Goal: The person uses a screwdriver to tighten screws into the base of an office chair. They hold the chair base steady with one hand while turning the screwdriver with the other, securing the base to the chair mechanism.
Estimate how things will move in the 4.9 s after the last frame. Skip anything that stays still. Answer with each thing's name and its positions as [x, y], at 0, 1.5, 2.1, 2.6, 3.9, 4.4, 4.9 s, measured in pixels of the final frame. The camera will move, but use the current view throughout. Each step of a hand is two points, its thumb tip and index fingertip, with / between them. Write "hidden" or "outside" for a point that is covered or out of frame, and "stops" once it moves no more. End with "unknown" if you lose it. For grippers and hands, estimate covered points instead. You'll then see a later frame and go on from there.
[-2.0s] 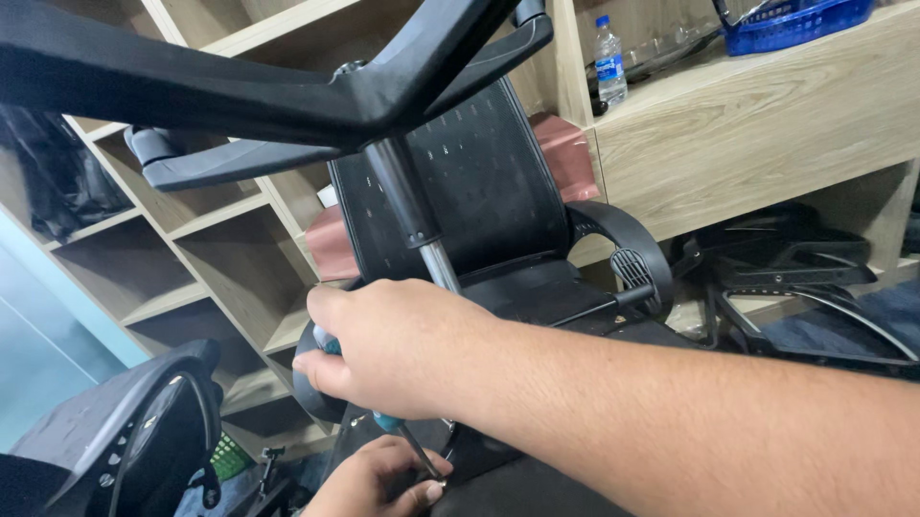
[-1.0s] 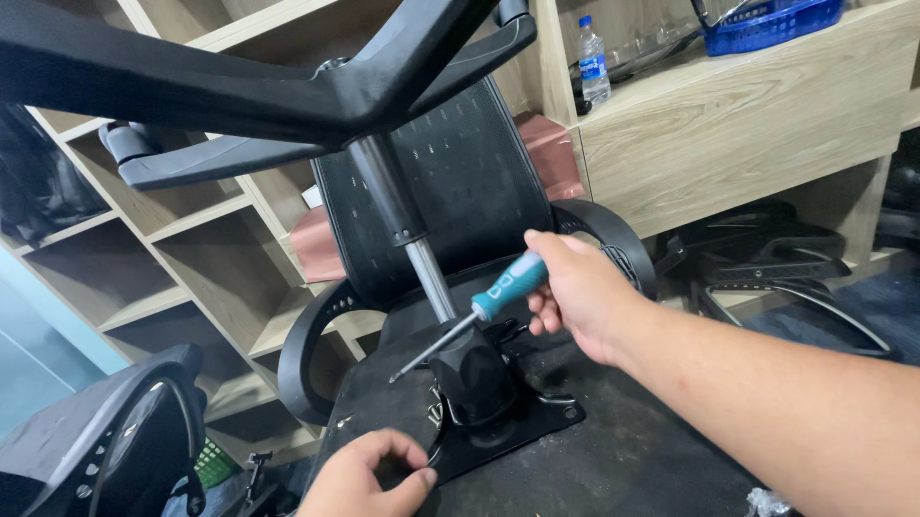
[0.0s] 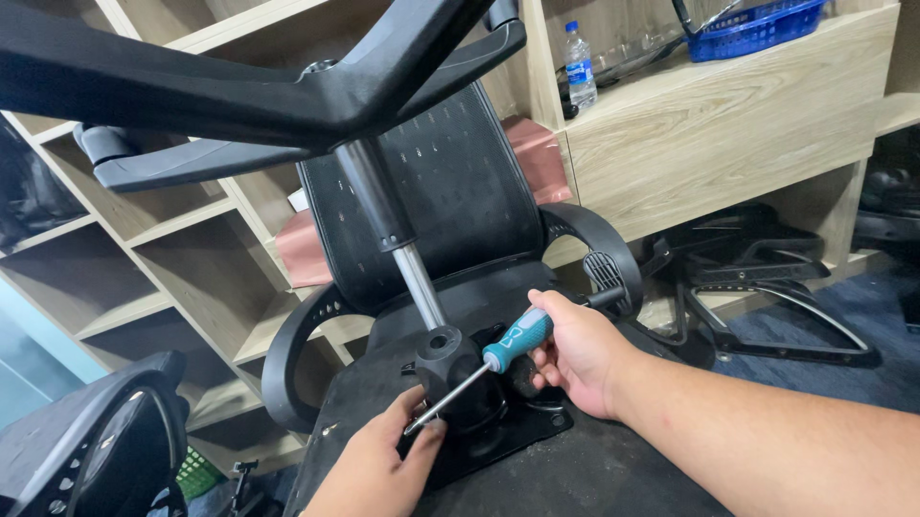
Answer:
teal-handled screwdriver: [496, 358] [503, 341] [526, 315] [546, 360] [597, 363] [601, 355] [608, 356]
small silver screw: hidden [407, 398] [405, 369] hidden hidden hidden [536, 395]
left hand: [437, 430]/[424, 388] [407, 409]/[403, 397] [409, 383]/[399, 355] [477, 442]/[474, 413] [523, 429]/[535, 406] [521, 408]/[521, 390] [536, 404]/[534, 381]
right hand: [537, 293]/[537, 329] [546, 283]/[542, 320] [574, 272]/[569, 305] [553, 294]/[557, 326] [583, 290]/[600, 322] stops

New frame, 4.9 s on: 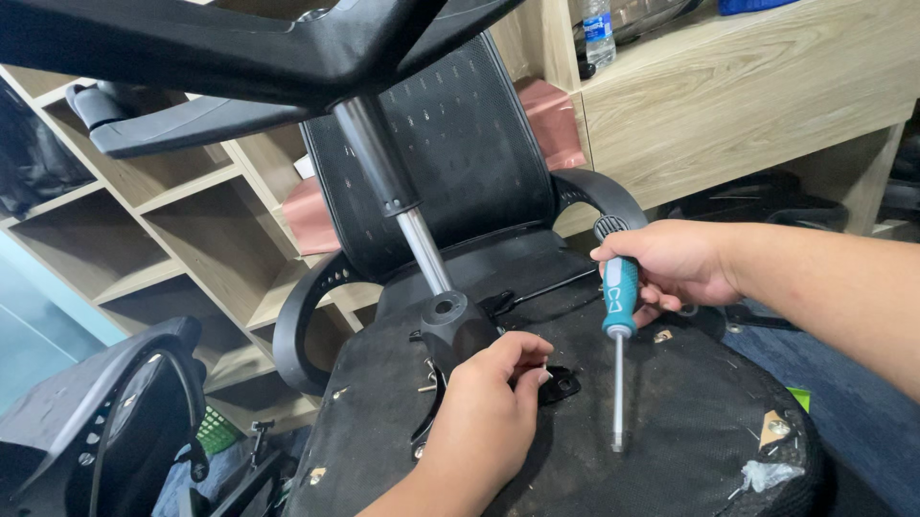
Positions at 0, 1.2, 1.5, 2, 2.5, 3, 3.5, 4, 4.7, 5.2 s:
teal-handled screwdriver: [620, 325] [683, 393] [685, 392] [704, 380] [727, 375] [737, 381] [699, 393] [678, 384] [627, 367] [622, 377]
small silver screw: [545, 363] [527, 360] [531, 365] [536, 373] [541, 380] [546, 380] [534, 373] [538, 383] [355, 318] [368, 367]
left hand: [544, 371]/[542, 349] [529, 360]/[500, 291] [533, 368]/[516, 301] [537, 377]/[528, 323] [539, 384]/[538, 337] [546, 386]/[548, 343] [537, 379]/[538, 347] [540, 385]/[542, 352] [346, 317]/[333, 299] [352, 356]/[355, 358]
right hand: [600, 252]/[615, 283] [575, 343]/[555, 365] [578, 339]/[560, 363] [586, 337]/[565, 367] [594, 342]/[570, 372] [598, 346]/[571, 373] [582, 341]/[568, 374] [567, 325]/[552, 358] [556, 302]/[549, 325] [552, 303]/[548, 329]

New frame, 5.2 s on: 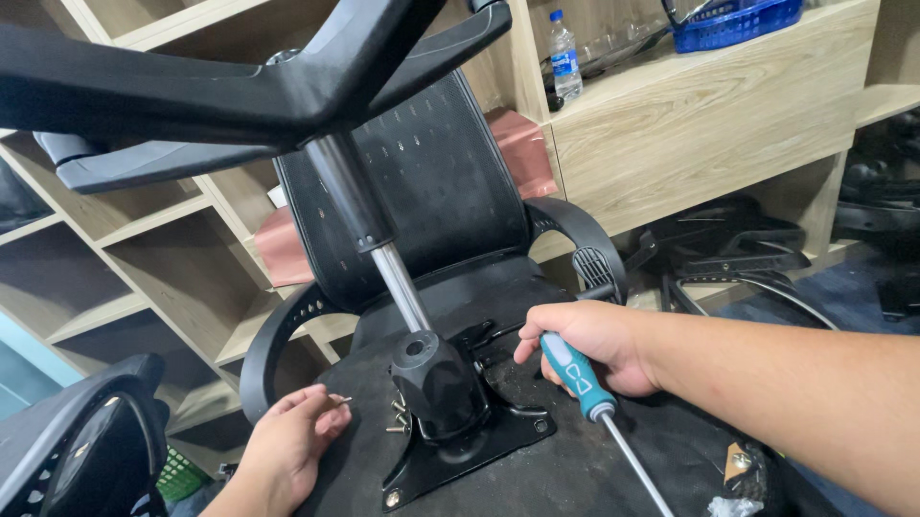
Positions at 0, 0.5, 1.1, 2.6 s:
teal-handled screwdriver: [598, 405] [597, 412] [597, 410] [551, 372]
small silver screw: [344, 401] [358, 437] [341, 436] [281, 469]
left hand: [327, 390]/[330, 392] [337, 433]/[339, 417] [323, 438]/[321, 414] [272, 459]/[285, 413]
right hand: [527, 331]/[524, 358] [529, 336]/[526, 359] [528, 334]/[526, 359] [539, 257]/[536, 293]

